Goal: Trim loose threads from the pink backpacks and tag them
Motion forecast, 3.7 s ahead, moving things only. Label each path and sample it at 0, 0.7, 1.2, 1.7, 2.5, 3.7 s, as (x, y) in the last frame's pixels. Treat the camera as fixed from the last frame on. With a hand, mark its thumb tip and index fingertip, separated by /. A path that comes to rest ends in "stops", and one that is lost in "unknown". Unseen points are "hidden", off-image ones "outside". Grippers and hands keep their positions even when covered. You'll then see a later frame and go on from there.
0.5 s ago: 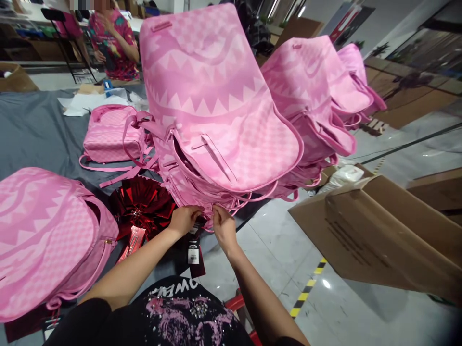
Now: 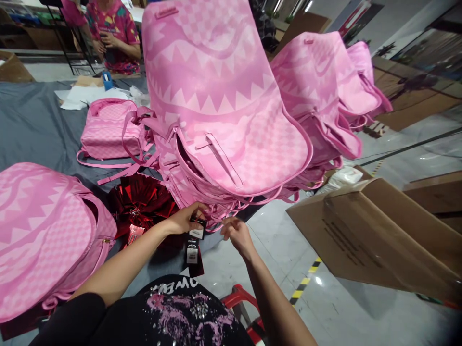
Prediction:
black barcode hang tag: (196, 231) (198, 231) (205, 231) (209, 235) (218, 244) (209, 230)
left hand: (253, 227)/(258, 209) (255, 218)/(258, 218) (260, 217)/(259, 219) stops
right hand: (273, 220)/(271, 222) (265, 218)/(265, 219) (264, 213)/(266, 215) stops

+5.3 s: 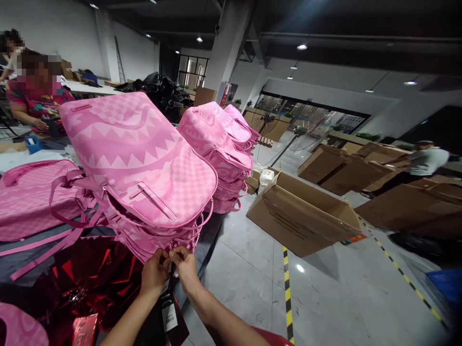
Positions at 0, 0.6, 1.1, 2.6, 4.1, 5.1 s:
bunch of shiny red tags: (90, 284) (90, 284) (90, 284) (90, 284) (90, 284) outside
black barcode hang tag: (170, 272) (162, 282) hidden hidden hidden hidden
left hand: (219, 257)/(217, 259) (218, 257)/(219, 260) (220, 258)/(221, 260) (227, 254)/(229, 256) (218, 258)/(219, 252) outside
right hand: (219, 251)/(220, 254) (219, 252)/(220, 254) (221, 251)/(224, 253) (226, 248)/(231, 246) unknown

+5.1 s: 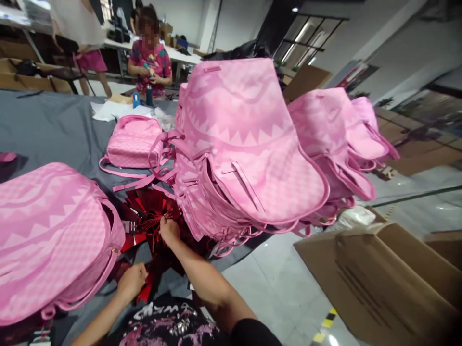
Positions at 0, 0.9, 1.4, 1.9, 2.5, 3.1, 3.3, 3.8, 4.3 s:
bunch of shiny red tags: (155, 219) (159, 228) stops
black barcode hang tag: (144, 286) (209, 239) (217, 238) (213, 252) (217, 247) (214, 252) (219, 245) (221, 240) (220, 240)
left hand: (197, 256)/(197, 262) (260, 223)/(262, 222) (281, 219)/(283, 222) (272, 228)/(278, 218) (273, 213)/(266, 209) (270, 224)/(275, 224) (272, 230)/(281, 231) (279, 229)/(280, 234) (275, 228)/(277, 232)
right hand: (206, 215)/(205, 225) (293, 221)/(289, 214) (304, 230)/(299, 229) (305, 234)/(299, 236) (301, 237)/(295, 238) (292, 237)/(291, 241) (291, 236)/(289, 239) (288, 225)/(286, 229) (285, 224)/(283, 227)

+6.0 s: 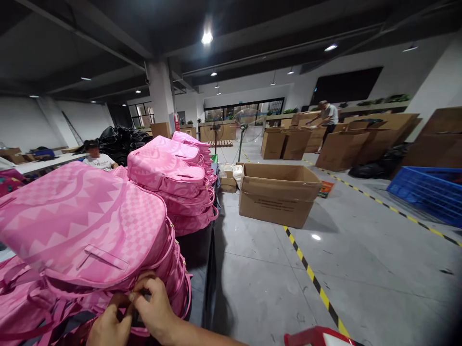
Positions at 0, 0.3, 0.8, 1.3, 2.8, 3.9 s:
left hand: (175, 304)/(177, 301) (177, 303)/(179, 299) (173, 304)/(175, 300) (180, 306)/(189, 292) outside/(152, 337) (227, 323)/(235, 331)
right hand: (182, 297)/(180, 295) (183, 298)/(182, 296) (182, 294)/(181, 293) (189, 288)/(193, 286) (201, 288)/(207, 278) (265, 300)/(267, 303)

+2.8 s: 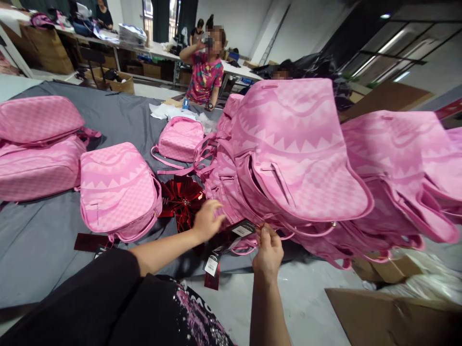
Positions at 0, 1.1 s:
bunch of shiny red tags: (182, 200) (271, 249)
black barcode hang tag: (240, 232) (272, 198)
left hand: (271, 212)/(272, 204) (316, 264)/(311, 271)
right hand: (314, 226)/(315, 224) (323, 285)/(315, 284)

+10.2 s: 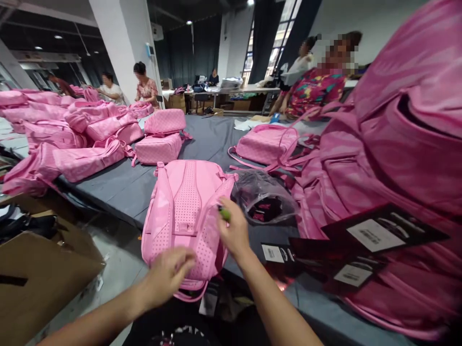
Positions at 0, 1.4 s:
pink patterned backpack: (188, 221) (202, 222)
green thread snips: (224, 212) (242, 218)
left hand: (238, 233)/(236, 225) (265, 223)/(264, 213)
right hand: (269, 212)/(264, 198) (285, 233)/(291, 220)

